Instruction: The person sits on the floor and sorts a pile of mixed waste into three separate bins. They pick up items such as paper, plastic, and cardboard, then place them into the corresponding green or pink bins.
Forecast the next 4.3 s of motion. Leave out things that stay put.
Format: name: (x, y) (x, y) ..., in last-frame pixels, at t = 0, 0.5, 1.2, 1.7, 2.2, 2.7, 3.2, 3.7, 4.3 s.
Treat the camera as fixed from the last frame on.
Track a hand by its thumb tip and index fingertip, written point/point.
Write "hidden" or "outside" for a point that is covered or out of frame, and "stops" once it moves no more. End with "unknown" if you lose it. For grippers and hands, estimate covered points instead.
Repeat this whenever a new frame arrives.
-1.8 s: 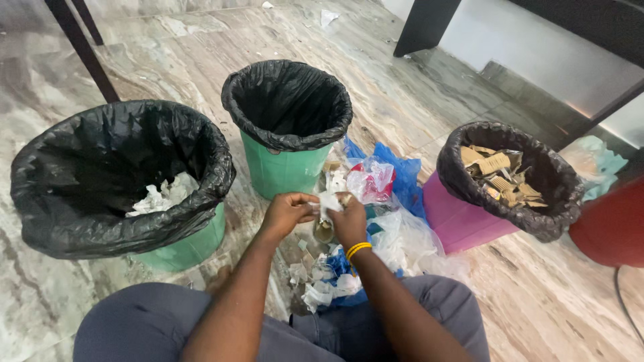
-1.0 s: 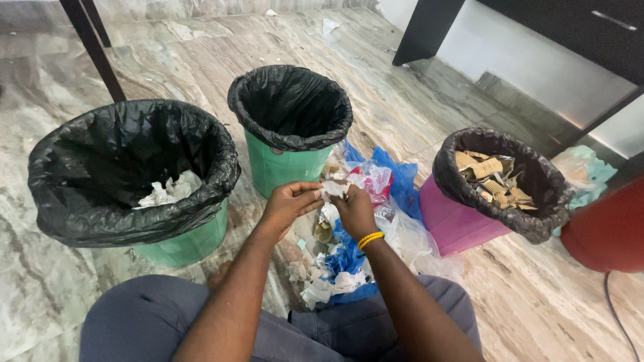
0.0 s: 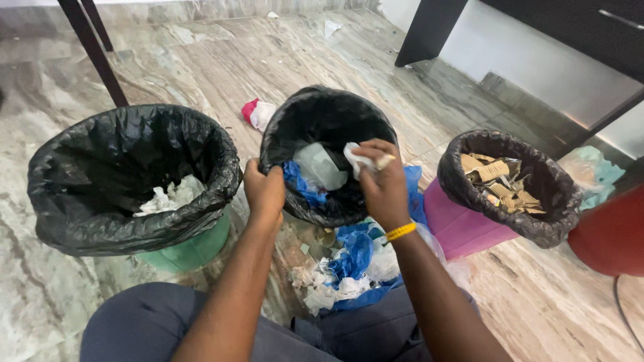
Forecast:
small green bin with black liner: (328, 156) (346, 190) (345, 187) (321, 161) (293, 144) (288, 137) stops
tiny light-blue scrap: (305, 248) (305, 248) (305, 248) (305, 248) (305, 248) (305, 248) (312, 234) (319, 220) (492, 177)
left hand: (277, 169)/(272, 161) (282, 171)/(284, 156) (284, 171)/(283, 160) (268, 163)/(260, 155) (270, 146)/(264, 150) (297, 220)/(297, 218) (300, 238)/(296, 237) (318, 220)/(319, 217) (475, 180)/(475, 174)
right hand: (358, 166)/(356, 155) (321, 192)/(321, 191) (304, 205)/(305, 197) (293, 175)/(295, 170) (293, 156)/(300, 154) (318, 230)/(311, 225) (319, 241)/(314, 233) (325, 227)/(326, 222) (487, 183)/(488, 179)

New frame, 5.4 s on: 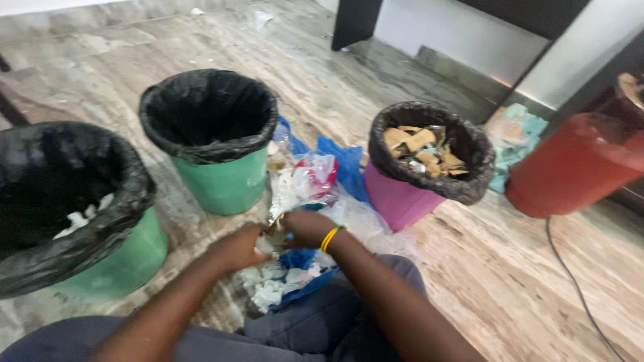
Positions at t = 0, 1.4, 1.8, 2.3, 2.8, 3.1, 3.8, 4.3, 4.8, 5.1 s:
crumpled white tissue: (264, 285) (241, 239) (238, 245) (248, 231) (267, 218) (257, 216) (259, 219) (249, 220) (266, 220) (259, 213)
thin white string: hidden (272, 255) (308, 198) (327, 197) stops
left hand: (274, 258)/(272, 232) (230, 227)/(239, 212) (223, 233)/(233, 220) (236, 221)/(241, 217) (256, 220)/(264, 205) (248, 214)/(253, 207) (252, 222)/(258, 211) (246, 212)/(248, 209) (260, 217)/(263, 210) (245, 198)/(248, 198)
right hand: (287, 249)/(279, 235) (279, 218)/(274, 215) (330, 179)/(331, 173) (262, 227)/(256, 199) (273, 214)/(271, 207) (264, 215)/(260, 207) (264, 215)/(266, 206) (246, 231)/(247, 212) (266, 211)/(264, 210) (262, 215)/(263, 209)

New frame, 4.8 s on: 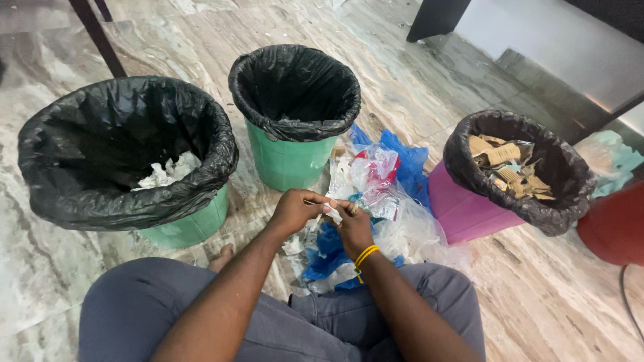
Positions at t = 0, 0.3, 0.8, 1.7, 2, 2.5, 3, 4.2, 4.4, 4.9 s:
small green bin with black liner: (294, 115) (294, 115) (304, 116) (323, 138) (336, 155) (333, 146) (312, 116) (305, 120) stops
large green bin with black liner: (134, 162) (134, 162) (134, 162) (134, 162) (134, 162) (134, 162) (134, 162) (134, 162) (146, 170) (182, 196)
crumpled white tissue: (331, 212) (327, 205) (321, 213) (315, 128) (315, 130) (316, 134) (314, 94) (195, 125) (177, 149) hidden
left hand: (327, 208)/(330, 202) (318, 188)/(320, 188) (287, 131)/(271, 132) (272, 164)/(269, 156) (279, 167)/(275, 159) (278, 164)/(275, 153) (281, 149)/(273, 140) (70, 149)/outside (70, 181)/(44, 182) (78, 166)/(66, 135)
right hand: (334, 204)/(331, 202) (331, 207)/(331, 201) (321, 217)/(319, 208) (313, 139)/(306, 127) (308, 145)/(315, 138) (324, 124)/(320, 119) (331, 83)/(312, 85) (195, 129)/(182, 111) (177, 157)/(162, 142) (177, 187)/(147, 164)

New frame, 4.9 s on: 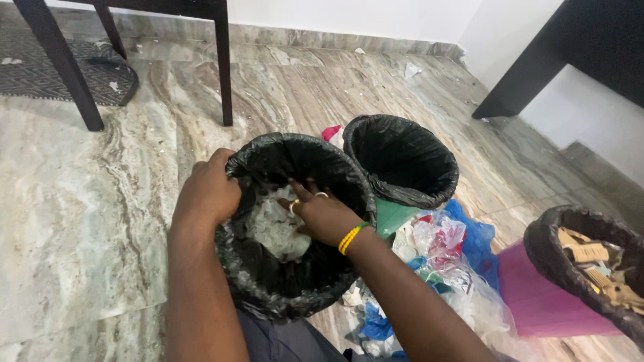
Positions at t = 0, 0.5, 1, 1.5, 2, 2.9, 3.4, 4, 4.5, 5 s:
large green bin with black liner: (294, 225) (265, 190) (257, 190) (257, 190) (257, 190) (257, 190) (262, 191) (269, 199) (275, 207) (285, 213)
small white paper wad: hidden hidden hidden (397, 255) (409, 235) (375, 195) (316, 235) (338, 248) (328, 183) hidden
left hand: (232, 182)/(227, 154) (205, 173)/(196, 160) (285, 136)/(285, 122) (391, 255)/(389, 245) (408, 236)/(407, 227) (358, 182)/(346, 161) (212, 181)/(178, 183) (209, 187)/(204, 171) (224, 187)/(221, 175) (229, 176)/(217, 169)
right hand: (296, 217)/(279, 191) (339, 198)/(345, 179) (345, 258)/(341, 243) (397, 255)/(398, 251) (419, 238)/(411, 228) (376, 203)/(370, 188) (319, 241)/(311, 220) (343, 241)/(331, 233) (328, 196)/(330, 183) (352, 208)/(362, 191)

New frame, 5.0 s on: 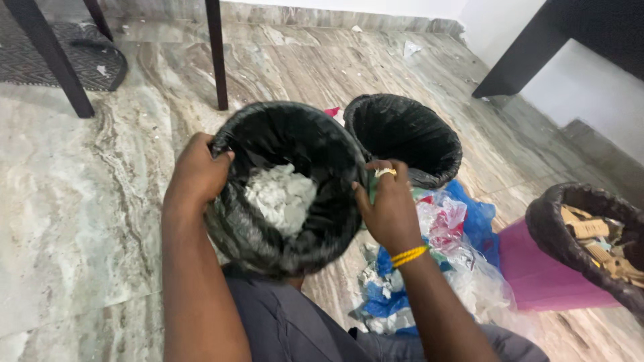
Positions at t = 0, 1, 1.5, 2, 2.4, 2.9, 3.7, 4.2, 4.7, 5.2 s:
large green bin with black liner: (287, 189) (275, 169) stops
bunch of small white paper scraps: hidden hidden hidden hidden hidden (378, 246) (394, 238) (388, 232) (398, 235) (398, 246)
left hand: (229, 153)/(216, 145) (240, 102)/(228, 86) (399, 251)/(399, 236) (366, 266)/(365, 260) (366, 257)/(372, 235) (368, 245)/(373, 245) (386, 238)/(388, 233) (387, 233)/(384, 228) (392, 230)/(393, 230) (376, 255)/(387, 235)
right hand: (354, 183)/(365, 165) (354, 192)/(345, 183) (410, 255)/(406, 247) (402, 253)/(407, 251) (380, 267)/(381, 262) (399, 252)/(394, 243) (397, 238)/(396, 237) (404, 238)/(392, 232) (406, 237)/(399, 232) (401, 248)/(401, 245)

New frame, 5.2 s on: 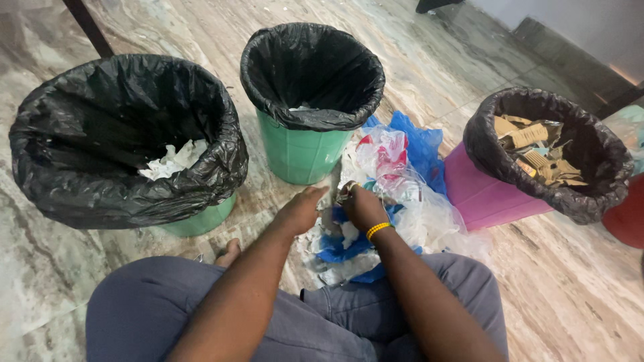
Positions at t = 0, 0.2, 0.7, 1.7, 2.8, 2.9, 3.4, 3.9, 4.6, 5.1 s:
bunch of small white paper scraps: (340, 197) (339, 196) (335, 192) (332, 197) (327, 207) (325, 210) (314, 221) (319, 208) (324, 176) (191, 65)
left hand: (318, 212)/(327, 189) (309, 225)/(315, 213) (315, 202)/(313, 193) (309, 212)/(313, 202) (300, 231)/(306, 222) (303, 237)/(308, 222) (309, 220)/(309, 213) (320, 208)/(319, 203) (319, 164)/(319, 166) (171, 48)/(180, 57)
right hand: (343, 199)/(344, 195) (344, 198)/(345, 192) (335, 193)/(334, 190) (334, 195)/(333, 190) (324, 217)/(319, 211) (326, 215)/(326, 211) (322, 224)/(315, 211) (322, 207)/(322, 204) (322, 183)/(319, 168) (188, 72)/(178, 49)

